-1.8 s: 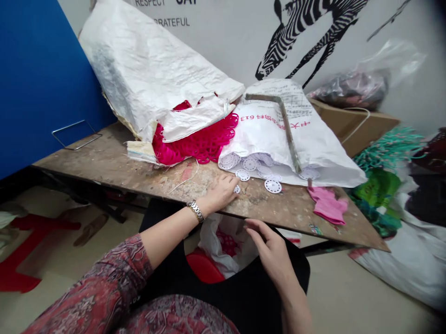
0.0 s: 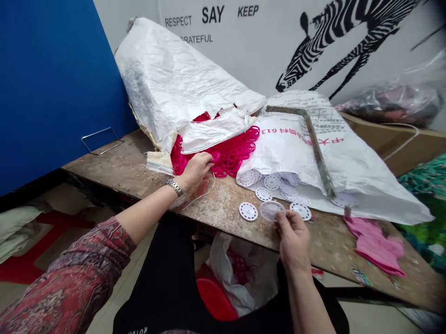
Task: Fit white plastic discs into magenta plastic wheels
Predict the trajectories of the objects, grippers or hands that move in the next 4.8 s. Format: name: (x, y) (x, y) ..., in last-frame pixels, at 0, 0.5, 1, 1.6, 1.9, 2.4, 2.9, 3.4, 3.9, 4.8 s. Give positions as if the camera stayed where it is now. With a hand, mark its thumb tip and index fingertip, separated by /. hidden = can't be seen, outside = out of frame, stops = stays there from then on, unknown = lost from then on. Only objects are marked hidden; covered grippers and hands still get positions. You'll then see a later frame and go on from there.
white perforated plastic disc: (272, 212) (255, 217) (252, 229) (246, 239) (247, 236) (248, 236) (263, 261) hidden hidden hidden
white perforated plastic disc: (248, 212) (248, 212) (248, 212) (248, 212) (248, 212) (248, 212) (248, 212) (250, 212) (255, 216) (263, 214)
magenta plastic wheel: hidden (240, 211) (251, 218) (248, 231) (247, 226) (247, 226) (264, 251) hidden hidden hidden
left hand: (214, 163)/(214, 165) (236, 208)/(234, 210) (244, 226)/(248, 225) (248, 231)/(248, 238) (248, 237)/(251, 230) (248, 239)/(252, 227) (261, 266)/(265, 246) (252, 224)/(255, 213) (251, 220)/(250, 219) (221, 176)/(223, 176)
right hand: (277, 211)/(278, 214) (263, 216)/(264, 220) (253, 225)/(254, 219) (247, 235)/(248, 236) (250, 233)/(251, 230) (251, 238)/(252, 230) (265, 258)/(265, 253) (264, 270)/(259, 258) (255, 222)/(253, 209) (266, 214)/(265, 218)

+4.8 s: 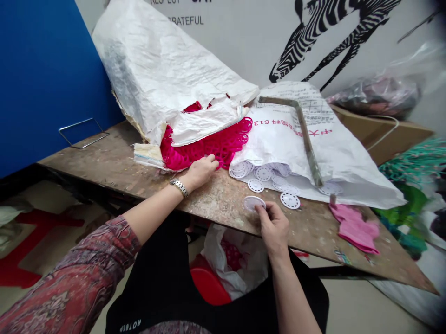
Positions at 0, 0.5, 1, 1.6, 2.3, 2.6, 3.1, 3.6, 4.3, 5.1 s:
white perforated plastic disc: (254, 204) (248, 210) (245, 214) (240, 224) (238, 230) (241, 228) (241, 226) (250, 243) hidden hidden
magenta plastic wheel: hidden (236, 208) (236, 218) (240, 214) (240, 218) (241, 217) (241, 216) (254, 235) hidden hidden
magenta plastic wheel: hidden (212, 167) (212, 167) (212, 167) (212, 167) (212, 167) (212, 167) (212, 167) (217, 167) (227, 203)
left hand: (213, 168)/(216, 168) (228, 215)/(234, 215) (240, 220)/(239, 212) (240, 220)/(242, 220) (240, 221)/(238, 228) (242, 226)/(243, 222) (240, 230)/(246, 216) (245, 228)/(250, 214) (216, 170)/(216, 171) (222, 200)/(221, 200)
right hand: (257, 204)/(256, 208) (252, 206)/(254, 209) (250, 212)/(253, 209) (244, 221)/(243, 215) (245, 223)/(242, 223) (245, 223)/(244, 220) (244, 225)/(245, 221) (251, 236)/(250, 240) (275, 234)/(270, 229) (292, 199)/(298, 196)

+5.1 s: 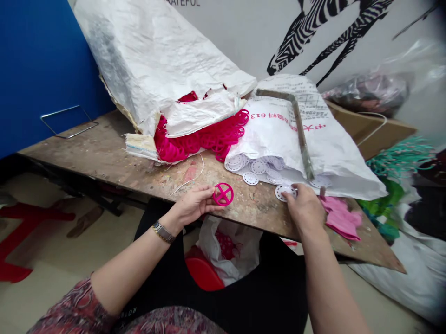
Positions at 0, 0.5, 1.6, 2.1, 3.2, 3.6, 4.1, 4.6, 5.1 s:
white perforated plastic disc: (285, 193) (259, 201) (238, 212) (237, 220) (247, 229) (243, 254) hidden hidden hidden
white perforated plastic disc: (251, 178) (251, 178) (251, 178) (251, 178) (251, 178) (251, 178) (253, 179) (256, 194) (255, 197)
magenta plastic wheel: (223, 194) (237, 208) (237, 204) (239, 214) (248, 220) (244, 252) hidden hidden hidden
left hand: (217, 192)/(217, 192) (233, 215)/(232, 216) (237, 211)/(239, 207) (238, 214)/(235, 221) (246, 233)/(252, 215) (247, 197)/(251, 192) (251, 183)/(248, 183) (249, 194)/(249, 192) (182, 157)/(173, 139)
right hand: (285, 191)/(291, 188) (263, 199)/(264, 201) (242, 209)/(243, 203) (242, 215)/(241, 215) (249, 225)/(248, 222) (253, 244)/(253, 234) (259, 223)/(254, 216) (256, 196)/(255, 196) (258, 198)/(258, 199)

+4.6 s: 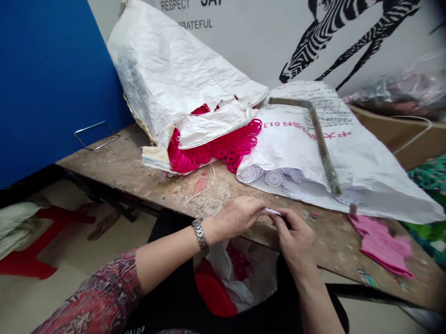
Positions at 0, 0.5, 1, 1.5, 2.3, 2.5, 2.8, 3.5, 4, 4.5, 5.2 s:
white perforated plastic disc: (272, 212) (270, 214) (270, 213) (269, 215) (269, 215) (275, 213) (278, 216) (263, 224) (251, 234) (249, 245) (250, 240)
magenta plastic wheel: hidden hidden hidden hidden (245, 208) (245, 208) (245, 208) (248, 224) (250, 221) (251, 232) (249, 225)
magenta plastic wheel: hidden hidden hidden hidden (230, 192) (230, 192) (234, 199) (245, 209) stops
bunch of magenta plastic wheels: hidden hidden (208, 164) (226, 182) (223, 181) (224, 180) (221, 182) stops
left hand: (263, 211)/(263, 208) (193, 168)/(184, 150) (211, 171)/(208, 157) (234, 186)/(233, 171) (218, 178)/(220, 178) (223, 190)/(225, 189) (231, 214)/(235, 213) (253, 239)/(254, 219) (248, 234)/(252, 230) (251, 238)/(250, 242) (248, 235)/(251, 229)
right hand: (272, 213)/(270, 212) (274, 215)/(274, 216) (273, 214)/(273, 215) (272, 216)/(271, 216) (273, 215)/(272, 217) (278, 214)/(277, 216) (283, 215)/(281, 214) (268, 221)/(268, 219) (257, 233)/(257, 217) (254, 238)/(253, 233) (254, 238)/(252, 230)

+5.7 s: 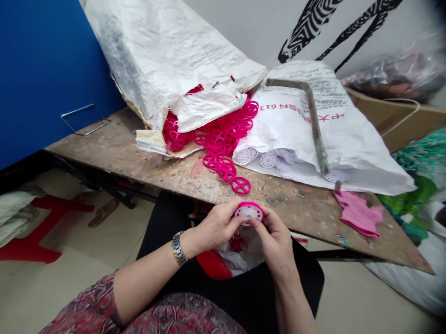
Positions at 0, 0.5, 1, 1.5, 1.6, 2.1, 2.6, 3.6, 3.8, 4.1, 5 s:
white perforated plastic disc: (248, 215) (258, 232) hidden hidden hidden hidden hidden hidden hidden hidden hidden
white perforated plastic disc: hidden hidden hidden hidden hidden hidden hidden (272, 186) (275, 191) (262, 198) (254, 215)
magenta plastic wheel: (249, 208) (260, 225) hidden hidden hidden hidden hidden hidden hidden hidden hidden
magenta plastic wheel: (241, 186) (241, 186) (243, 187) (253, 200) (253, 198) (251, 192) (249, 192) (247, 193) (246, 196) (247, 198) (255, 206)
left hand: (247, 218)/(251, 210) (253, 221)/(254, 210) (240, 195)/(241, 195) (248, 209)/(251, 207) (247, 204)/(252, 195) (250, 192)/(249, 192) (248, 192)/(247, 193) (249, 192)/(247, 190) (247, 193)/(246, 190) (251, 199)/(252, 193) (256, 209)/(254, 215)
right hand: (251, 217)/(249, 211) (259, 228)/(257, 226) (263, 232)/(260, 226) (257, 198)/(257, 193) (258, 197)/(259, 191) (281, 178)/(278, 177) (276, 171)/(279, 169) (275, 190)/(273, 184) (279, 192)/(276, 188) (267, 200)/(264, 192) (259, 210)/(256, 211)

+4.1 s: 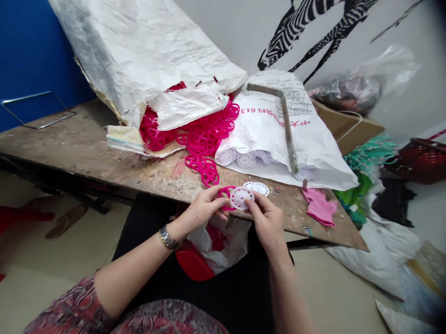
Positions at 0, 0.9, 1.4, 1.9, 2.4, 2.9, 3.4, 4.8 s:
white perforated plastic disc: (242, 198) (234, 214) (233, 210) (239, 222) hidden hidden hidden hidden
white perforated plastic disc: (254, 189) (254, 189) (254, 189) (254, 189) (254, 189) (252, 189) (252, 187) (237, 203)
magenta plastic wheel: (227, 198) (235, 206) (233, 202) (243, 215) hidden hidden hidden hidden
magenta plastic wheel: (210, 178) (210, 178) (210, 178) (210, 178) (210, 178) (213, 179) (216, 184) (232, 197)
left hand: (232, 199)/(233, 193) (236, 208)/(234, 214) (236, 216)/(238, 203) (240, 227)/(247, 212) (216, 183)/(212, 170) (213, 186)/(215, 169) (214, 184)/(217, 177) (236, 201)/(239, 196)
right hand: (246, 199)/(244, 192) (238, 209)/(235, 211) (236, 214)/(236, 205) (243, 216)/(240, 216) (244, 237)/(241, 232) (254, 193)/(256, 186) (252, 187)/(256, 182) (243, 201)/(241, 197)

